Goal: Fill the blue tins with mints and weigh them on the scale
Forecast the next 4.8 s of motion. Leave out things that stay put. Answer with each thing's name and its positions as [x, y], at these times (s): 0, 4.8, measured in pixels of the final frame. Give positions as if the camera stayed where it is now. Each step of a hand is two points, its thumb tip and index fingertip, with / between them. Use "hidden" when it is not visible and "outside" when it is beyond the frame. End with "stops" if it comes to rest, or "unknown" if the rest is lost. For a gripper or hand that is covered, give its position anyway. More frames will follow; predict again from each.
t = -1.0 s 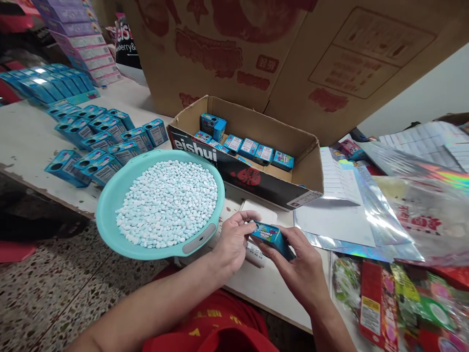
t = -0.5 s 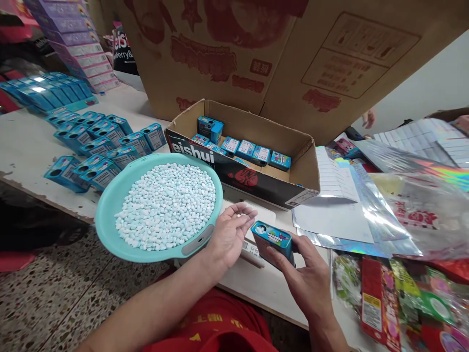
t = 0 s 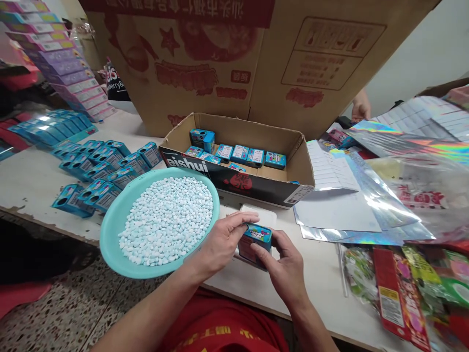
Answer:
blue mint tin: [275, 160] [275, 252]
left hand: [246, 225]/[261, 221] [163, 199]/[166, 202]
right hand: [255, 243]/[258, 233] [269, 248]/[283, 237]

